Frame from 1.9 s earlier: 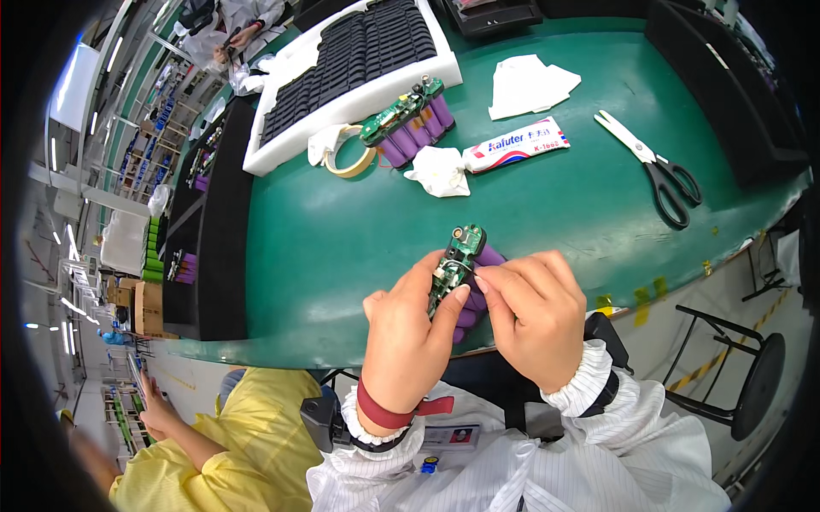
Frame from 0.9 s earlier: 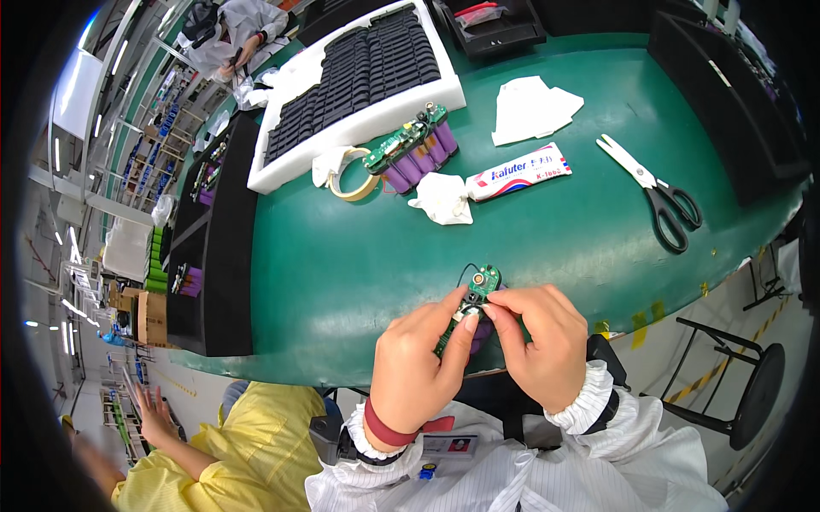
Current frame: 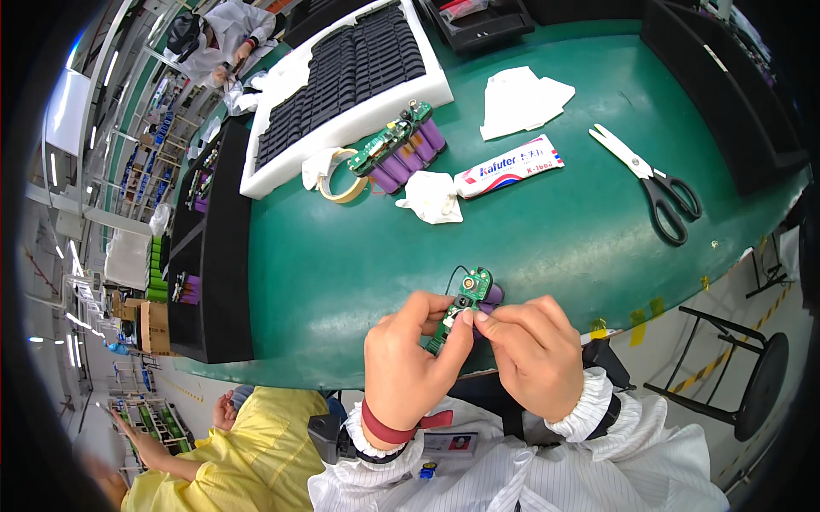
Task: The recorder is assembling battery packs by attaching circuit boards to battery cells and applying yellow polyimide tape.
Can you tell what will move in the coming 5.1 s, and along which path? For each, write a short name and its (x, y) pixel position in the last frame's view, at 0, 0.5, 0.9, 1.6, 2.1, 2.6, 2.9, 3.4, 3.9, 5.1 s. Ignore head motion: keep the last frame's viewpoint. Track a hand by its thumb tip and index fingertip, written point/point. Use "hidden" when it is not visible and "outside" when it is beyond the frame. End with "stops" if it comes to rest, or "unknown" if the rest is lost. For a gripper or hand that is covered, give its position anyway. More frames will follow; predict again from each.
purple battery pack with green circuit board: (469, 307) (460, 308) (443, 307) (479, 321) (483, 321) (484, 323) (484, 310) (461, 299) (480, 306) (481, 309)
left hand: (467, 316)/(449, 307) (452, 297)/(438, 290) (412, 277)/(414, 281) (456, 305)/(459, 295) (457, 310)/(457, 299) (461, 316)/(463, 297) (479, 330)/(466, 292) (444, 293)/(438, 278) (468, 277)/(470, 274) (473, 274)/(476, 275)
right hand: (498, 334)/(484, 314) (492, 336)/(479, 317) (532, 362)/(532, 342) (479, 352)/(463, 319) (496, 339)/(479, 326) (506, 323)/(496, 314) (508, 324)/(499, 315) (472, 319)/(456, 301) (499, 314)/(481, 291) (493, 292)/(489, 288)

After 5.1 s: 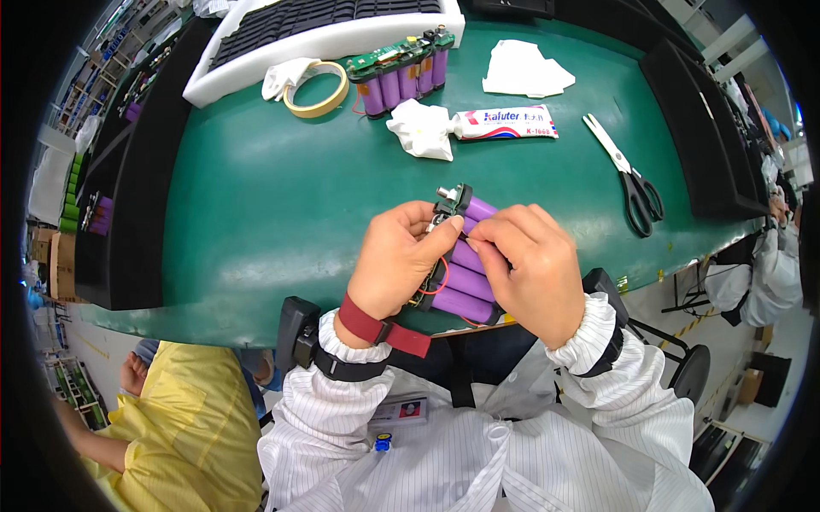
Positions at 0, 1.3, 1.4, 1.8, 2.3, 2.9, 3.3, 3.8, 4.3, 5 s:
purple battery pack with green circuit board: (464, 260) (459, 257) (454, 254) (448, 254) (452, 257) (485, 266) (475, 280) stops
strip of yellow polyimide tape: (618, 301) (618, 301) (618, 301) (628, 302) (642, 274) (624, 256) (481, 238) (446, 235) (447, 233) (437, 241)
left hand: (460, 220)/(457, 224) (443, 222)/(441, 216) (438, 220)/(436, 215) (430, 218)/(428, 215) (430, 221)/(428, 220) (472, 242)/(458, 236) (459, 261)/(452, 252) (465, 261)/(452, 262) stops
right hand: (482, 242)/(483, 237) (637, 292)/(646, 282) (630, 310)/(641, 299) (600, 308)/(604, 300) (611, 273)/(607, 280) (594, 281)/(589, 279) (513, 272)/(515, 255) (502, 268)/(502, 251) (498, 270)/(500, 252) (497, 287)/(489, 263)

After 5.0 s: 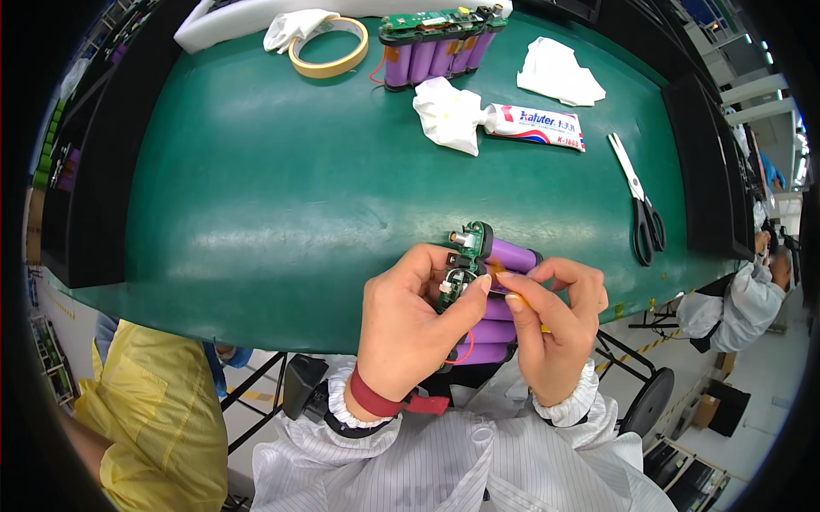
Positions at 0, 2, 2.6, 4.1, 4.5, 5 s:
strip of yellow polyimide tape: (500, 274) (500, 284) (507, 316) (499, 311) (507, 297) (503, 305)
left hand: (481, 278)/(465, 273) (481, 292)/(467, 276) (485, 296)/(469, 279) (477, 294)/(464, 281) (481, 297)/(468, 282) (488, 289)/(469, 283)
right hand: (507, 302)/(505, 278) (496, 332)/(495, 293) (516, 328)/(508, 293) (517, 364)/(523, 341) (523, 326)/(527, 311) (506, 340)/(512, 331)

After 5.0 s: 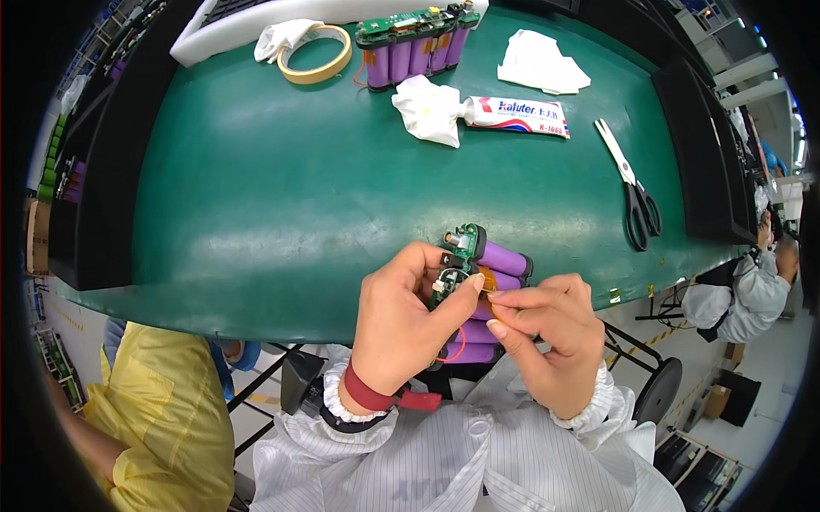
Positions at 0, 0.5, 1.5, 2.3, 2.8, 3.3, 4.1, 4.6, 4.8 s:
right hand: (494, 327)/(498, 317) (506, 344)/(508, 323) (501, 302)/(508, 295) (484, 335)/(492, 323) (498, 329)/(502, 313) (503, 325)/(491, 315) (506, 317)/(515, 305) (501, 331)/(514, 297) (504, 324)/(519, 309)

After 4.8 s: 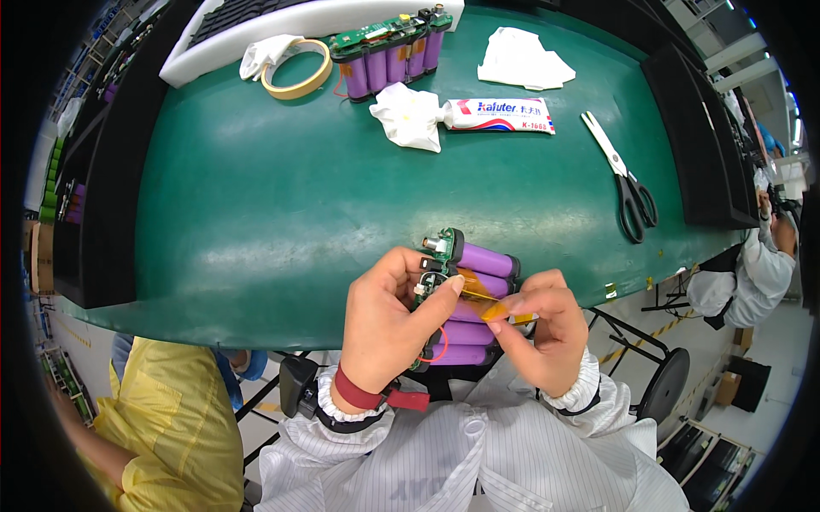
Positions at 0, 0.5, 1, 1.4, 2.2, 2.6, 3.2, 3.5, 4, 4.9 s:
strip of yellow polyimide tape: (482, 297) (470, 283) (478, 280) (481, 280) (474, 279) (474, 280) (477, 290) (473, 292) (477, 287) (477, 284)
right hand: (495, 325)/(509, 310) (481, 306)/(502, 316) (478, 303)/(502, 312) (472, 308)/(502, 306) (472, 303)/(495, 283) (473, 303)/(497, 283) (497, 319)/(527, 309) (488, 323)/(492, 291) (476, 328)/(493, 287) (496, 298)/(500, 282)

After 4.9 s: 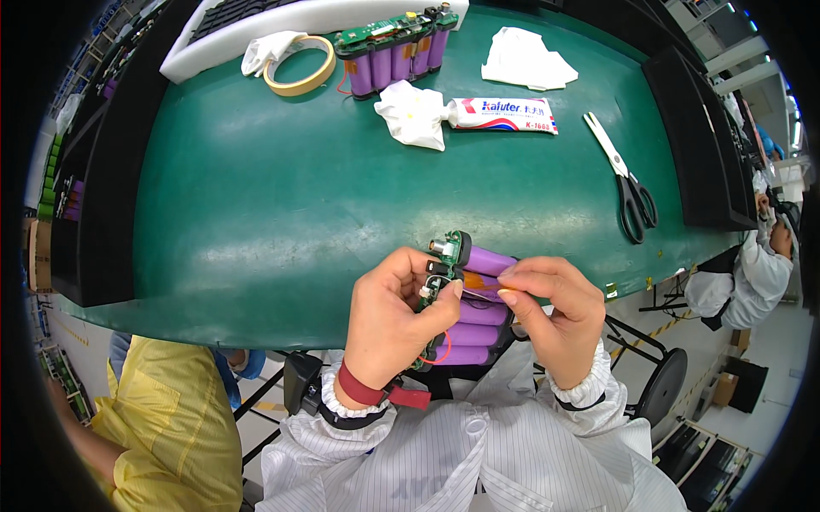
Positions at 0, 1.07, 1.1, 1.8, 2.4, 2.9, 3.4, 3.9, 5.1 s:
purple battery pack with green circuit board: (469, 301) (429, 300) (429, 299) (419, 299) (427, 301) stops
strip of yellow polyimide tape: (482, 282) (697, 296) (695, 294) (689, 263) (686, 268) (686, 281) (691, 263) (692, 276) (691, 278)
left hand: (456, 285)/(440, 281) (402, 273)/(395, 265) (401, 273)/(394, 266) (390, 270)/(385, 265) (397, 270)/(395, 264) stops
right hand: (500, 296)/(505, 280) (697, 297)/(694, 294) (698, 297)/(695, 294) (694, 268)/(695, 266) (688, 276)/(691, 271) (693, 280)/(689, 278) (692, 266)/(693, 261) (692, 281)/(695, 276) (692, 283)/(691, 280)

